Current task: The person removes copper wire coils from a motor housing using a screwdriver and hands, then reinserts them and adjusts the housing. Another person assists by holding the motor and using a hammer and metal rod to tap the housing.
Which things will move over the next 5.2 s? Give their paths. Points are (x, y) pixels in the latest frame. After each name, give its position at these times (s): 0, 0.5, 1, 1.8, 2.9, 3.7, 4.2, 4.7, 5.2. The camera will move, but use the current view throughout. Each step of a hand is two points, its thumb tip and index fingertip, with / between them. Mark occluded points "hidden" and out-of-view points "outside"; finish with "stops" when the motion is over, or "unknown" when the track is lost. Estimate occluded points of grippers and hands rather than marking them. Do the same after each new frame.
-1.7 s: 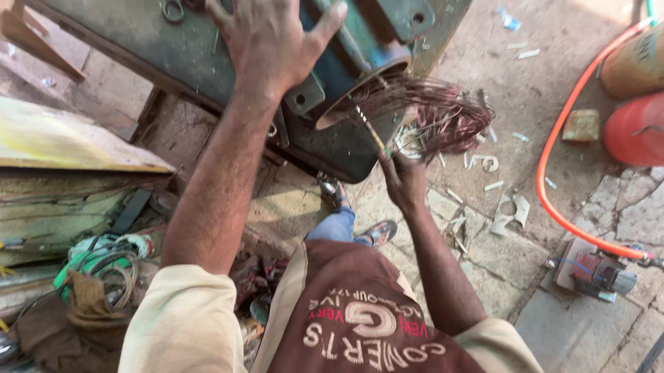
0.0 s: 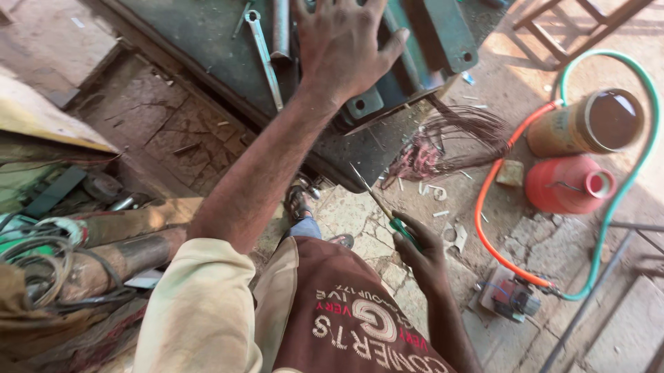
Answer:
blue-green motor housing: (399, 57) (402, 43) (420, 48) (464, 77) (448, 19) (450, 15) (460, 14) (457, 22) (448, 21)
large green-handled screwdriver: (389, 214) (336, 148) (322, 140) stops
left hand: (407, 29)/outside (402, 39)/outside (404, 39)/outside (501, 18)/outside outside outside outside outside outside
right hand: (397, 234)/(397, 212) (341, 182)/(344, 157) (569, 40)/(581, 11) (514, 81)/(534, 59) (494, 22)/(497, 9) (480, 16)/outside (497, 18)/outside outside (492, 2)/outside

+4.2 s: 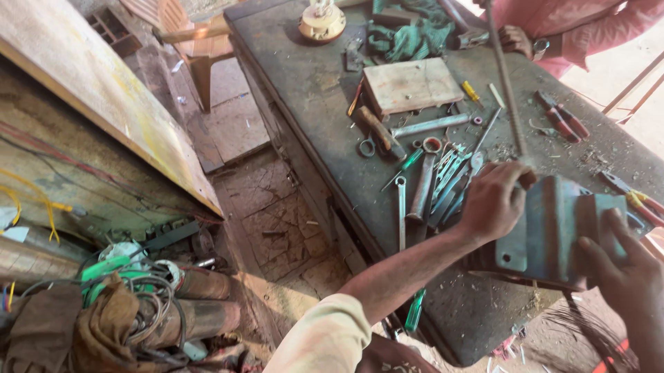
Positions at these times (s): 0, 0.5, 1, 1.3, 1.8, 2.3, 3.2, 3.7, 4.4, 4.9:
blue-green motor housing: (550, 233) (544, 233) (537, 233) (521, 228) (526, 230) (522, 234) (513, 231) (515, 225) (513, 225) (506, 218)
left hand: (523, 184)/(533, 174) (531, 201)/(527, 170) (526, 208)/(525, 184) (502, 210)/(507, 197) (504, 200)/(510, 191) (505, 197)/(507, 193) (497, 195)/(499, 167) (499, 193)/(497, 161) (497, 192)/(496, 160) (491, 192)/(494, 163)
right hand: (582, 245)/(614, 219) (580, 222)/(622, 213) (578, 231)/(593, 223) (552, 229)/(589, 217) (554, 229)/(610, 214) (553, 228)/(589, 220) (549, 228)/(585, 223) (550, 227)/(586, 211) (549, 227)/(586, 212) (538, 221)/(583, 211)

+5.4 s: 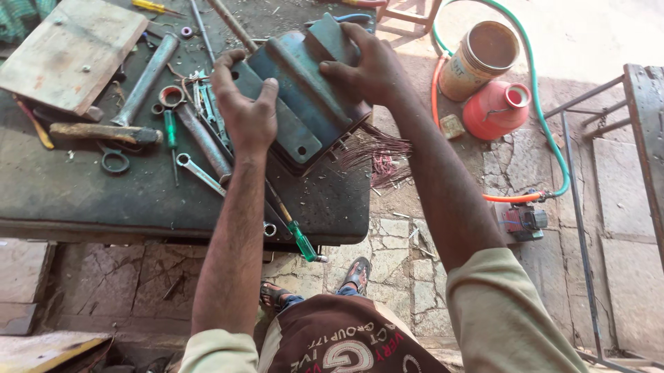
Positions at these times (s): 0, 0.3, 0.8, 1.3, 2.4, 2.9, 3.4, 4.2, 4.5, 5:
right hand: (322, 70)/(340, 26) (323, 70)/(338, 33) (323, 69)/(342, 39) (325, 65)/(342, 37) (322, 61)/(340, 46) (324, 64)/(341, 51) (324, 62)/(339, 51) (324, 63)/(340, 56) stops

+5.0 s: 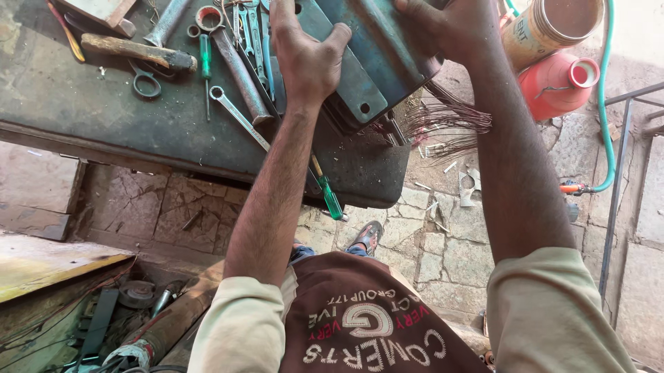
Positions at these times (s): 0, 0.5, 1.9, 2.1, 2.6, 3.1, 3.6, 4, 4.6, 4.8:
blue-green motor housing: (370, 50) (366, 45) (375, 40) (379, 41) (384, 32) (380, 47) (380, 44) (379, 42) (380, 53) (380, 60)
bunch of copper wire coils: (450, 122) (450, 122) (450, 122) (450, 122) (450, 122) (442, 117) (440, 121) (444, 119) (436, 125) (436, 122)
left hand: (342, 26)/outside (338, 29)/outside (345, 30)/outside (346, 32)/outside (339, 23)/outside (331, 35)/outside (334, 35)/outside (336, 33)/outside (334, 39)/outside (333, 40)/(309, 2)
right hand: (403, 7)/(421, 1) (399, 11)/outside (405, 8)/outside (406, 9)/outside (530, 148)/(526, 139) (372, 157)/(372, 137) (371, 129)/(358, 126) (377, 128)/(360, 123) (363, 135)/(366, 132) (367, 138)/(367, 133)

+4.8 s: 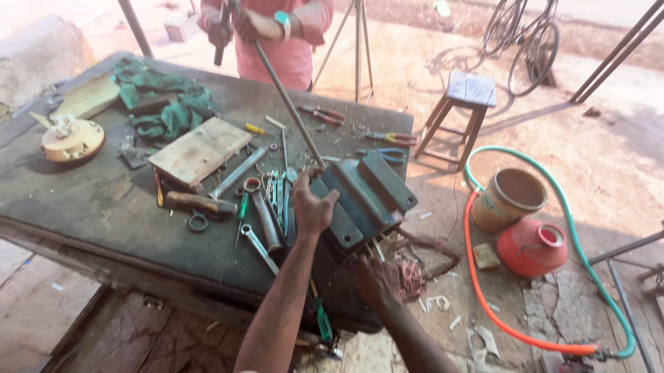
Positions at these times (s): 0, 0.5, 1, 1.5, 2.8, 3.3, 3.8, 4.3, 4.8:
bunch of copper wire coils: (420, 257) (414, 253) (415, 254) (414, 253) (416, 260) (421, 262) (428, 267) (407, 278) (413, 273)
left hand: (332, 190)/(319, 170) (335, 192)/(320, 171) (334, 192)/(320, 172) (332, 189)/(315, 167) (263, 214)/(356, 179) (313, 247)/(356, 254) (364, 298)/(361, 288) (364, 285)/(362, 285) (359, 283)/(355, 281)
right hand: (361, 265)/(361, 262) (366, 268)/(364, 270) (368, 272)/(363, 271) (372, 271)/(366, 275) (359, 274)/(364, 272) (356, 291)/(360, 271) (433, 363)/(439, 369) (423, 288)/(416, 275) (386, 276)/(383, 254)

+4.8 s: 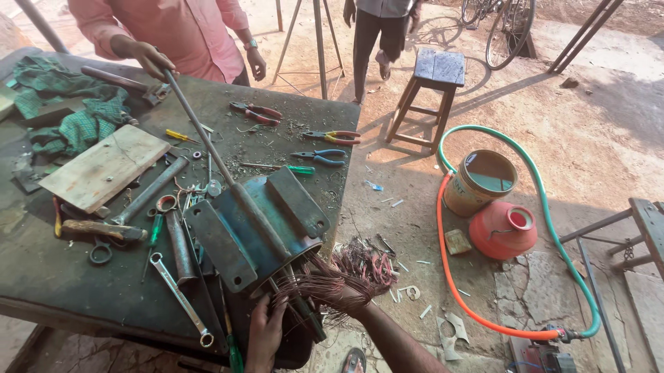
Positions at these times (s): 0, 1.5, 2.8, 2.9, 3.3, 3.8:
bunch of copper wire coils: (332, 288) (330, 284) (326, 279) (324, 276) (307, 264) (322, 266)
left hand: (283, 300)/(283, 295) (284, 288)/(287, 286) (268, 280)/(278, 284) (268, 281)/(275, 283) (267, 276)/(273, 283) (274, 272)/(277, 285)
right hand: (310, 290)/(312, 261) (314, 282)/(308, 269) (316, 280)/(309, 268) (316, 283)/(308, 270) (307, 276)/(309, 271) (315, 275)/(303, 264)

